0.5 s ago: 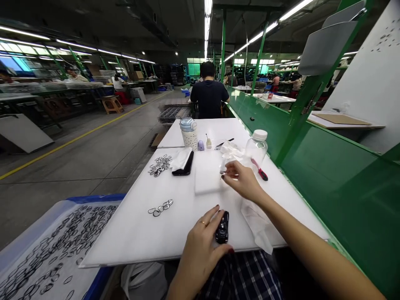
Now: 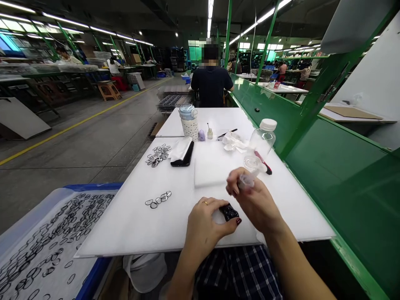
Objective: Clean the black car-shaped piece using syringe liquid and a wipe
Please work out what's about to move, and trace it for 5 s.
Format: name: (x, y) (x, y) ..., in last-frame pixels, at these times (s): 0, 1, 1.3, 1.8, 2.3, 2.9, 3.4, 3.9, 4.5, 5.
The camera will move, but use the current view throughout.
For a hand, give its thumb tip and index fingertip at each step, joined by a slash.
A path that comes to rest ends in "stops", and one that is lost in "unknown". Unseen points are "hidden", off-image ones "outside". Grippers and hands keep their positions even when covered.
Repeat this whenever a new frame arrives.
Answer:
clear plastic syringe: (244, 181) (259, 191) (260, 192) (260, 194) (229, 143) (218, 156) stops
white wiping cloth: (258, 211) (258, 211) (258, 211) (258, 211) (258, 211) (260, 210) (262, 214) (266, 204) (278, 195) (280, 206)
small black-rimmed clear piece: hidden hidden hidden hidden hidden hidden hidden hidden (163, 197) (193, 212)
left hand: (235, 221)/(232, 206) (235, 216)/(234, 207) (235, 217)/(235, 206) (236, 216)/(235, 206) (236, 222)/(232, 205) (231, 237)/(233, 212) (229, 235)/(230, 208) (170, 192)/(168, 193) (168, 194)/(168, 197) (190, 212)/(194, 216)
right hand: (253, 178)/(233, 185) (280, 180)/(258, 207) (279, 180)/(259, 209) (275, 181)/(256, 210) (231, 129)/(224, 153) (254, 178)/(261, 183) (258, 174)/(268, 185) (273, 170)/(272, 179) (295, 166)/(297, 178) (289, 168)/(290, 182)

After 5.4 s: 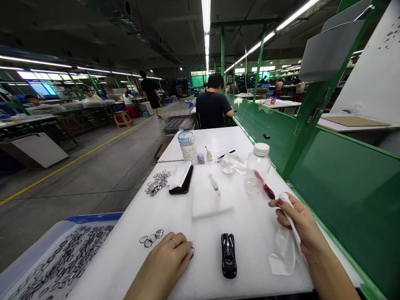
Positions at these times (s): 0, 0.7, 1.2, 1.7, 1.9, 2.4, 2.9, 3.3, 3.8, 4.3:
white wiping cloth: (286, 244) (283, 251) (281, 251) (217, 246) (219, 257) (234, 251) (214, 252) (235, 262) (237, 276) (219, 255)
small black-rimmed clear piece: (192, 249) (193, 251) (206, 241) (206, 250) (208, 255) (207, 253) (205, 253) (214, 259) (212, 258) (207, 256)
left hand: (186, 250)/(193, 254) (188, 251)/(195, 250) (205, 241)/(209, 235) (209, 253)/(209, 246) (209, 255)/(210, 246) (209, 254)/(210, 246) (210, 254)/(211, 247) (214, 258)/(216, 253) (210, 258)/(213, 253) (209, 257)/(209, 249)
right hand: (278, 199)/(281, 204) (266, 204)/(271, 213) (266, 206)/(269, 209) (218, 260)/(208, 252) (223, 261)/(213, 254) (235, 254)/(228, 250) (219, 265)/(210, 261) (219, 257)/(220, 272) (215, 255)/(223, 275) (220, 262)/(211, 258)

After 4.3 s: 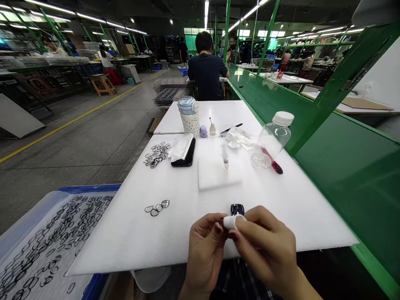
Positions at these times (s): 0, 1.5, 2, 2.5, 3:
black toy car body: (238, 211) (238, 211) (242, 220) stops
white wiping cloth: (233, 223) (312, 229) (258, 222) stops
small black-rimmed clear piece: (223, 224) (230, 226) (241, 226) (239, 220) hidden
left hand: (225, 225)/(224, 218) (230, 228)/(228, 221) (238, 230)/(244, 220) (233, 224)/(239, 212) (236, 233)/(243, 207)
right hand: (239, 230)/(229, 227) (339, 203)/(337, 219) (250, 223)/(261, 231) (248, 222)/(259, 230) (251, 220)/(260, 228)

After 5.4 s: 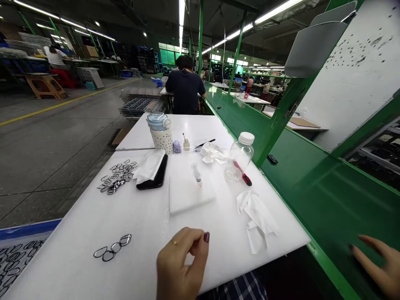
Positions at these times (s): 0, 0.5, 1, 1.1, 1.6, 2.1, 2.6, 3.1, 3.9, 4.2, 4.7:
black toy car body: (272, 159) (274, 162) (265, 214) (232, 246) (219, 248) (233, 264) (231, 248) (231, 245) (232, 243) (234, 247) (229, 248)
clear plastic syringe: (197, 175) (197, 175) (197, 175) (197, 175) (204, 182) (226, 190) (276, 225) (277, 228) (276, 237) (309, 217) (204, 177)
left hand: (206, 238)/(208, 252) (206, 237)/(207, 253) (215, 256)/(215, 230) (213, 258)/(215, 219) (215, 261)/(221, 224) (244, 267)/(232, 228) (240, 248)/(235, 230) (239, 248)/(234, 230) (240, 250)/(233, 229) (242, 258)/(232, 231) (234, 265)/(229, 228)

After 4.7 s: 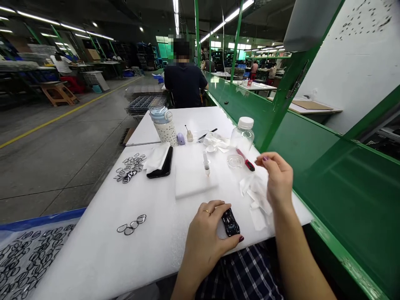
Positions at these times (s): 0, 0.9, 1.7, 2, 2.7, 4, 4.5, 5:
white wiping cloth: (258, 200) (231, 232) (269, 128) (270, 154) (279, 158) (280, 158) (279, 142) (277, 117)
clear bottle with white cap: (241, 142) (241, 142) (245, 143) (276, 132) (295, 139) (297, 139) (276, 141) (249, 143)
left hand: (237, 238)/(232, 207) (213, 208)/(215, 227) (213, 218)/(214, 231) (215, 219)/(216, 231) (217, 221)/(219, 231) (217, 223)/(219, 231) (136, 229)/(145, 220) (112, 234)/(116, 230)
right hand: (261, 159)/(254, 159) (249, 207)/(256, 221) (264, 124)/(270, 119) (279, 136)/(272, 138) (292, 147)/(285, 147) (292, 138)/(283, 143) unknown

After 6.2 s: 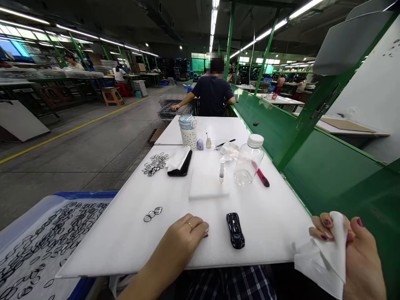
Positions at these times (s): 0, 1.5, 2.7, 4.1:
white wiping cloth: (323, 258) (283, 245) (255, 233) (258, 236)
small black-rimmed clear piece: (206, 232) (223, 232) (236, 229) hidden
left hand: (201, 229)/(210, 231) (226, 231)/(226, 226) (232, 234)/(236, 221) (234, 235)/(242, 217)
right hand: (338, 217)/(331, 228) (286, 224)/(280, 223) (246, 229)/(249, 239) (249, 232)/(247, 235)

